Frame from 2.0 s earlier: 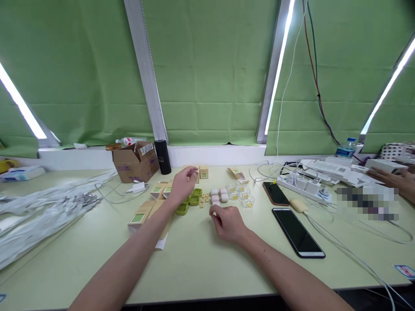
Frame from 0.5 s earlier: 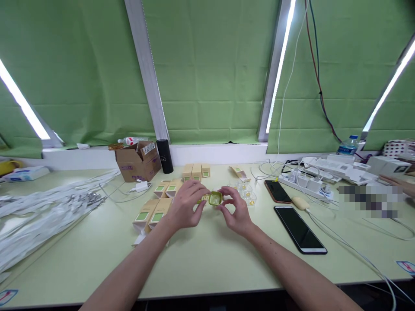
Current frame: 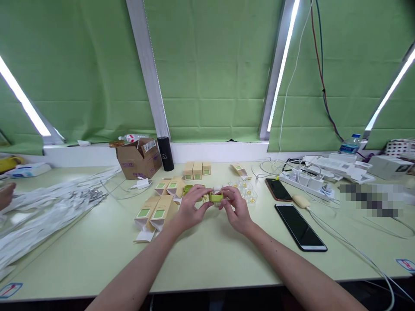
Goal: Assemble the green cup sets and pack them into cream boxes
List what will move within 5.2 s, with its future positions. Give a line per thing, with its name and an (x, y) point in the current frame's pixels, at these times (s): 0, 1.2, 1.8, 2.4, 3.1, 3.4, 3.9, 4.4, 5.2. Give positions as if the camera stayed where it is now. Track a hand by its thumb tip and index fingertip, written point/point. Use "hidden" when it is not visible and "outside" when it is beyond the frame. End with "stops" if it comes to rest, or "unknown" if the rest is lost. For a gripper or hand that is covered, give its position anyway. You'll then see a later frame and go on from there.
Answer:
green square cup: (216, 198) (210, 196) (202, 186) (203, 187) (208, 194) (211, 197) (213, 200) stops
left hand: (210, 201)/(213, 192) (209, 201)/(212, 190) (204, 193)/(201, 179) (205, 193)/(201, 181) (212, 201)/(208, 187) (214, 205)/(210, 190) (217, 209)/(212, 194) (218, 211)/(214, 195) (220, 212)/(216, 196)
right hand: (223, 200)/(223, 190) (220, 202)/(217, 191) (203, 220)/(202, 210) (215, 210)/(210, 211) (221, 196)/(221, 191) (222, 198)/(221, 195) (223, 201)/(218, 198) (223, 202)/(218, 201) (222, 202)/(216, 202)

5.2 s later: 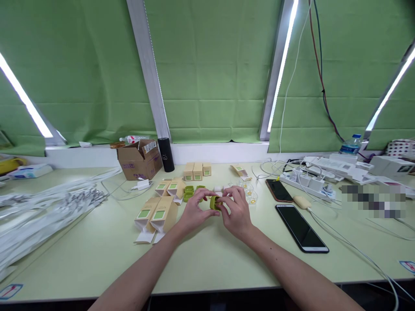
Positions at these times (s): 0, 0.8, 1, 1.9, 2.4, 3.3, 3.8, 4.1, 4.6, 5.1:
green square cup: (215, 203) (213, 201) (212, 199) (217, 197) (216, 198) (216, 198) (216, 197) (220, 194) (216, 198) (215, 198)
left hand: (220, 213)/(217, 197) (219, 210)/(214, 195) (217, 207)/(211, 193) (211, 198)/(211, 200) (212, 198)/(211, 201) (212, 197)/(210, 201) (208, 195)/(206, 200) (203, 193)/(203, 191) (213, 204)/(215, 190) (212, 204)/(213, 192)
right hand: (223, 203)/(217, 203) (222, 205)/(215, 200) (221, 207)/(216, 193) (221, 204)/(219, 191) (220, 204)/(218, 192) (220, 204)/(218, 193) (221, 203)/(219, 191) (224, 202)/(222, 189) (221, 205)/(217, 195) (220, 206)/(214, 199)

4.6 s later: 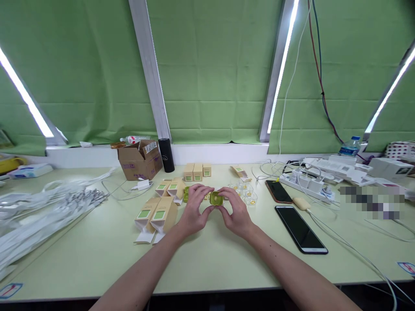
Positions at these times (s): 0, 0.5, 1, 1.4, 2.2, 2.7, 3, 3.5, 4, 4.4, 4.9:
green square cup: (216, 199) (215, 199) (215, 199) (215, 198) (215, 198) (215, 198) (215, 198) (214, 197) (216, 198) (216, 202) (206, 190)
left hand: (212, 205)/(215, 191) (212, 205)/(213, 193) (212, 205)/(213, 192) (212, 205)/(213, 192) (212, 205)/(213, 192) (212, 205)/(213, 192) (212, 204)/(212, 190) (209, 197)/(207, 203) (207, 197)/(209, 198) (213, 206)/(219, 196) (208, 196)/(205, 183)

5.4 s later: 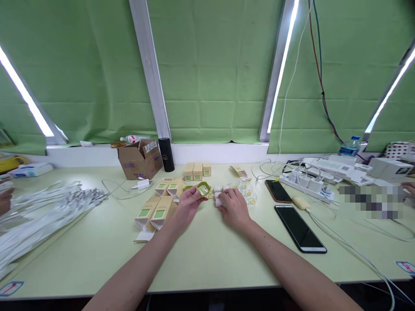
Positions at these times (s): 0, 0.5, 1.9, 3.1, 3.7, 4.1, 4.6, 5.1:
green square cup: (203, 188) (201, 187) (211, 197) (213, 199) (213, 196) (214, 196) (212, 193) (211, 198)
left hand: (201, 191)/(204, 189) (199, 189)/(202, 188) (214, 200)/(210, 191) (217, 204)/(212, 197) (216, 204)/(215, 188) (215, 205)/(215, 185) (216, 199)/(216, 192) (217, 201)/(219, 198)
right hand: (222, 206)/(219, 199) (222, 194)/(219, 193) (218, 195)/(216, 192) (219, 196)/(215, 194) (219, 195)/(217, 193) (218, 196)/(218, 195) (217, 200)/(219, 194) (217, 205)/(213, 195)

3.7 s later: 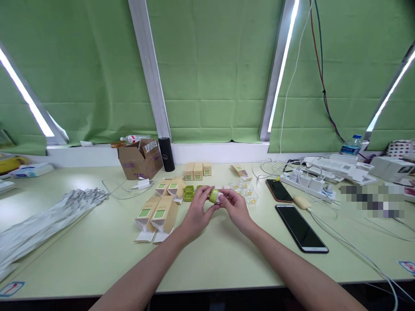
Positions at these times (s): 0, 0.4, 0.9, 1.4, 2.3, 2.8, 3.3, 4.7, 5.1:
left hand: (216, 204)/(215, 187) (215, 205)/(215, 185) (216, 199)/(216, 192) (217, 201)/(219, 198) (216, 200)/(218, 189) stops
right hand: (219, 195)/(218, 193) (219, 195)/(218, 194) (218, 200)/(220, 194) (218, 205)/(213, 195) (220, 204)/(212, 193) stops

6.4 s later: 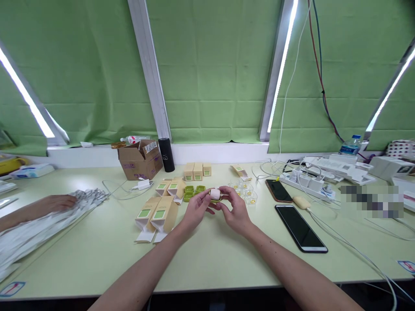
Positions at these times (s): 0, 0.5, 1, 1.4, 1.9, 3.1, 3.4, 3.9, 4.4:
green square cup: (215, 200) (216, 194) (214, 198) (205, 188) (203, 187) (204, 189) (201, 186) stops
white rounded cube insert: (215, 194) (217, 188) (213, 190) (211, 191) (207, 191) (207, 193) (203, 189) (205, 191) (202, 188)
clear lid with yellow center: (251, 200) (251, 200) (251, 200) (249, 202) (247, 205) (213, 209) (216, 198) (218, 195) (226, 192)
left hand: (213, 195)/(217, 192) (210, 199)/(211, 185) (214, 202)/(216, 190) (207, 190)/(208, 191) (201, 186)/(207, 192) (202, 187)/(206, 193) (197, 185)/(203, 189) (196, 185)/(204, 189) (196, 185)/(200, 188)
right hand: (220, 202)/(220, 190) (222, 195)/(221, 191) (222, 193)/(218, 199) (235, 191)/(232, 192) (252, 202)/(250, 199) (215, 210)/(216, 202) (215, 201)/(219, 194) (215, 202)/(219, 190) (232, 184)/(224, 192)

